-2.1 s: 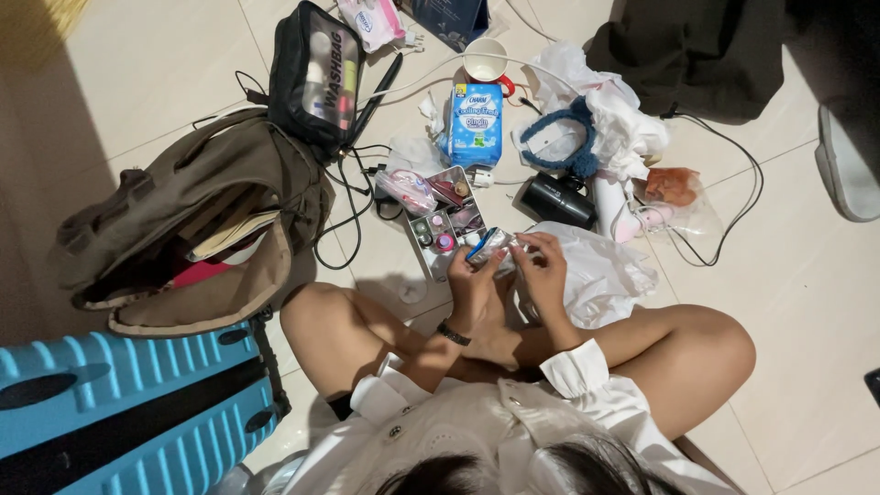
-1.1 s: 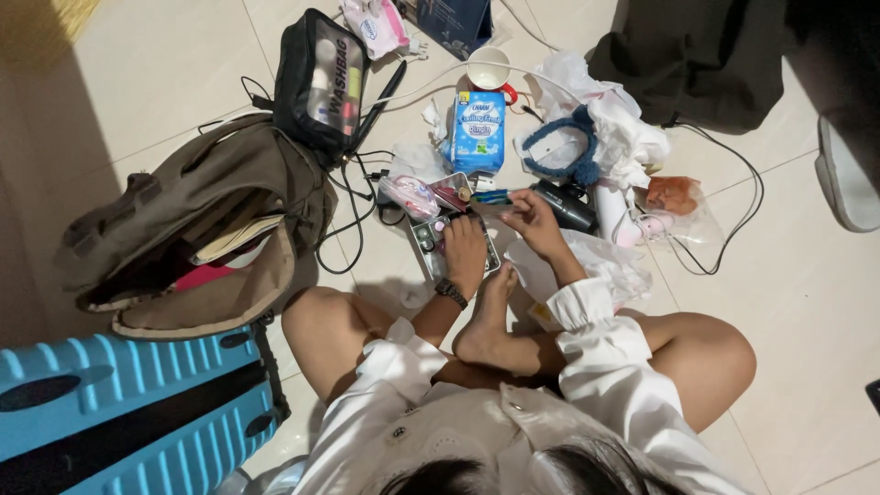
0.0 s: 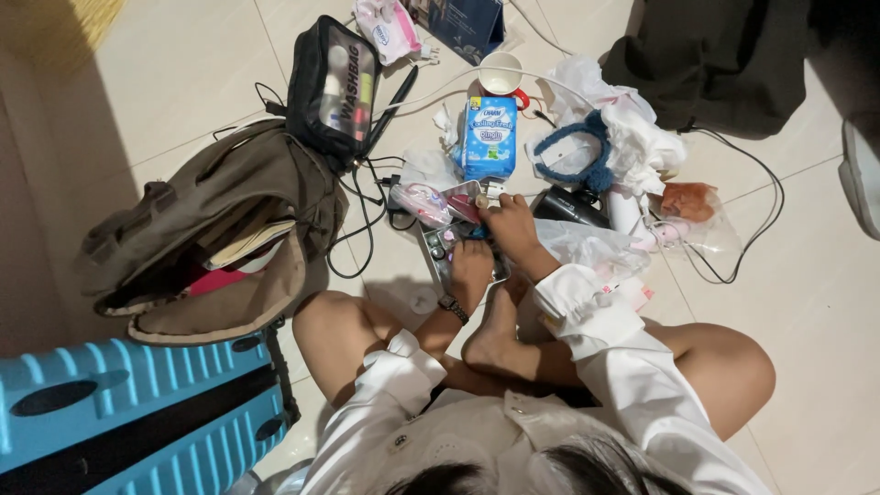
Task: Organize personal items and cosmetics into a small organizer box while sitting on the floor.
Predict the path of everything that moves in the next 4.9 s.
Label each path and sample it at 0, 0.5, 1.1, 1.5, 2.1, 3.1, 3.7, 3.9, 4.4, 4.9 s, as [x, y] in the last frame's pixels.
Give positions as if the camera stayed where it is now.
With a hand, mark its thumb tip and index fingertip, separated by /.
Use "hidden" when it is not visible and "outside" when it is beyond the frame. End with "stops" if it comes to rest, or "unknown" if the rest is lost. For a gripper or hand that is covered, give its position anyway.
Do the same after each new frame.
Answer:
clear packet of blue items: [474, 231] [481, 230] [492, 229] [484, 237] hidden [471, 238] [471, 236] [473, 234] [478, 229] [479, 224]
left hand: [482, 254]/[481, 251] [470, 252]/[467, 231] [481, 254]/[467, 218] [476, 261]/[467, 226] [462, 256]/[459, 236] [465, 250]/[463, 257] [465, 252]/[462, 259] [465, 251]/[463, 258] [432, 255]/[425, 242] [458, 288]/[434, 260]
right hand: [489, 221]/[484, 216] [498, 222]/[495, 215] [496, 240]/[490, 217] [496, 236]/[488, 231] [485, 245]/[475, 234] [483, 234]/[476, 224] [486, 228]/[482, 224] [486, 229]/[482, 209] [488, 244]/[489, 240] [478, 232]/[489, 233]

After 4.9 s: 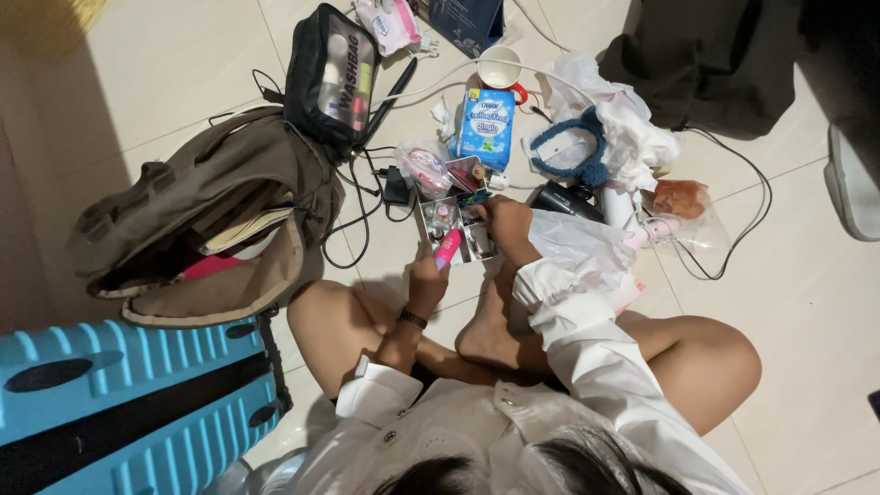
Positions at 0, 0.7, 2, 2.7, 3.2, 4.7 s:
clear packet of blue items: [474, 199] [476, 205] [476, 205] [473, 203] [493, 210] hidden
left hand: [450, 264]/[428, 234] [455, 243]/[448, 233] [497, 260]/[491, 240] [483, 273]/[476, 254] [477, 270]/[472, 246] [473, 265]/[457, 268]
right hand: [473, 208]/[484, 209] [475, 237]/[481, 236] [493, 233]/[498, 217] [486, 200]/[479, 186] [499, 222]/[498, 210] [499, 244]/[497, 244]

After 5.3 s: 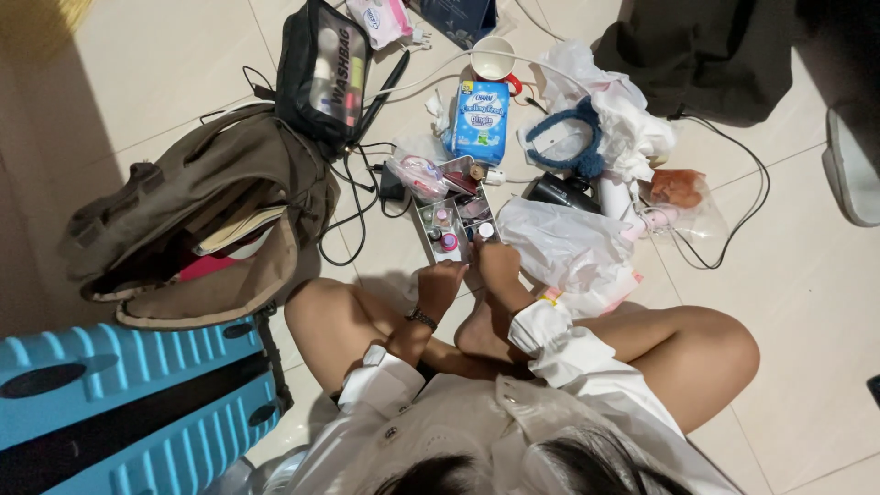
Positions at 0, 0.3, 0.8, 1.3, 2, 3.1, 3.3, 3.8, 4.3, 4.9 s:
compartment organizer box: [452, 213] [452, 222] [466, 248] [480, 232] [463, 224] stops
black wash bag: [323, 74] [323, 74] [312, 104] [318, 106] [386, 239] [373, 241] [382, 245] [371, 241] [372, 245] [382, 250]
left hand: [469, 266]/[456, 272] [434, 263]/[439, 270] [340, 147]/[332, 167] [346, 157]/[340, 175] [443, 303]/[436, 310] [375, 250]/[340, 232] [380, 251]/[357, 235] [371, 252]/[346, 235] [378, 257]/[350, 238] [378, 273]/[366, 252]
right hand: [474, 245]/[476, 238] [472, 253]/[482, 243] [509, 250]/[511, 239] [527, 241]/[530, 232] [452, 286]/[453, 271] [427, 310]/[432, 300] [430, 312]/[439, 299] [416, 297]/[414, 308] [394, 249]/[398, 249] [397, 283]/[385, 259]

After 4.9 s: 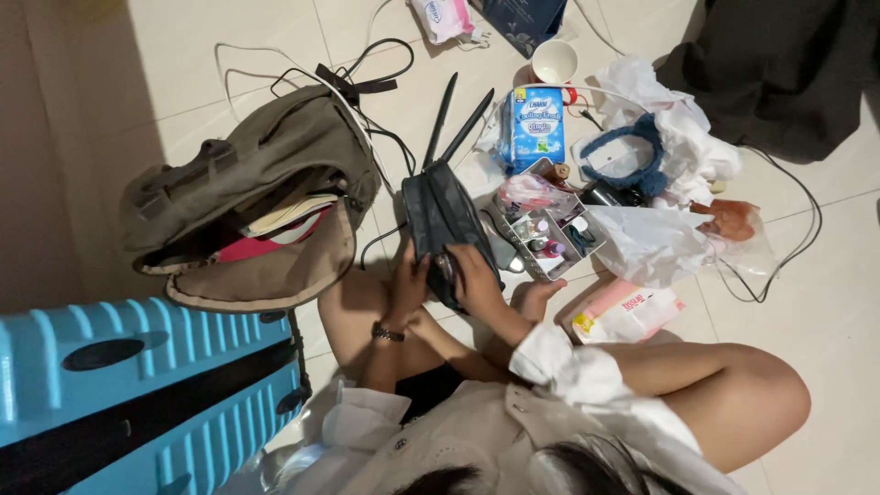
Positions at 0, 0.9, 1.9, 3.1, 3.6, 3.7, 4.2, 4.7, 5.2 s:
black wash bag: [447, 234] [429, 230] [416, 250] [427, 253] [435, 250] [434, 246] [428, 246] [423, 261] [423, 261]
pink tube with purple cap: [553, 249] [553, 249] [539, 237] [531, 240] [531, 240] [531, 240] [531, 240] [531, 240] [524, 247]
translucent pink bottle: hidden [439, 267] [587, 252] [547, 267] stops
slim white bottle: hidden hidden hidden hidden hidden hidden [459, 282] [559, 231] hidden
left hand: [428, 255]/[417, 232] [397, 261]/[383, 223] [532, 240]/[529, 227] [406, 260]/[409, 244] [435, 271]/[437, 232] [438, 264]/[435, 227] [430, 267]/[431, 231] [512, 249]/[509, 226] [520, 252]/[525, 232]
right hand: [459, 270]/[449, 244] [430, 283]/[441, 229] [577, 254]/[596, 233] [439, 320]/[424, 297] [442, 282]/[442, 267] [440, 282]/[440, 267] [453, 292]/[457, 260] [560, 239]/[568, 215] [533, 237]/[533, 229]

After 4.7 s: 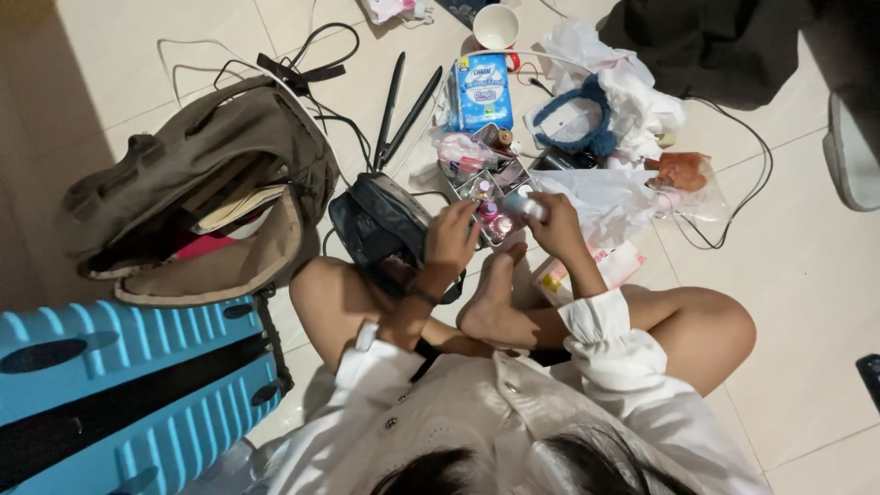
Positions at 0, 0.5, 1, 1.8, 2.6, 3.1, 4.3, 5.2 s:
black wash bag: [384, 234] [384, 234] [384, 234] [401, 240] [406, 249] [395, 248] stops
white roll-on deodorant: hidden hidden hidden hidden [417, 262] [548, 206] hidden hidden
small clear bottle with yellow end: hidden hidden hidden hidden hidden hidden [459, 216] [427, 265]
left hand: [479, 225]/[475, 203] [489, 230]/[493, 211] [493, 230]/[490, 226] [410, 258]/[408, 214] [429, 214]/[427, 210] [478, 211]/[482, 200] [447, 215]/[439, 185] [427, 243]/[428, 226]
right hand: [526, 214]/[532, 191] [502, 218]/[502, 209] [507, 215]/[501, 191] [416, 285]/[413, 255] [428, 277]/[434, 239] [538, 204]/[571, 190] [503, 220]/[496, 199] [485, 221]/[485, 202]

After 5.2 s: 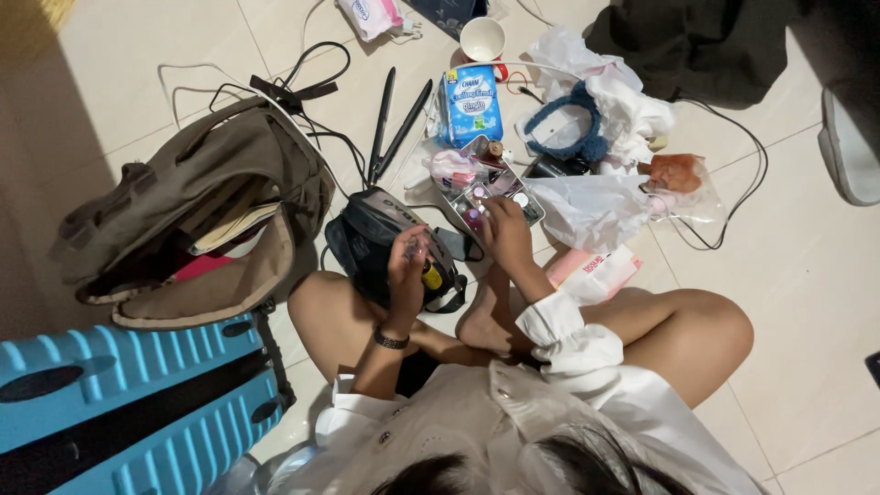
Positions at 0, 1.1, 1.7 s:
small clear bottle with yellow end: [425, 268] [452, 206] [458, 211]
left hand: [423, 247]/[423, 230] [467, 200]/[457, 195] [467, 213]/[460, 197]
right hand: [479, 221]/[478, 203] [545, 202]/[548, 198] [542, 212]/[549, 199]

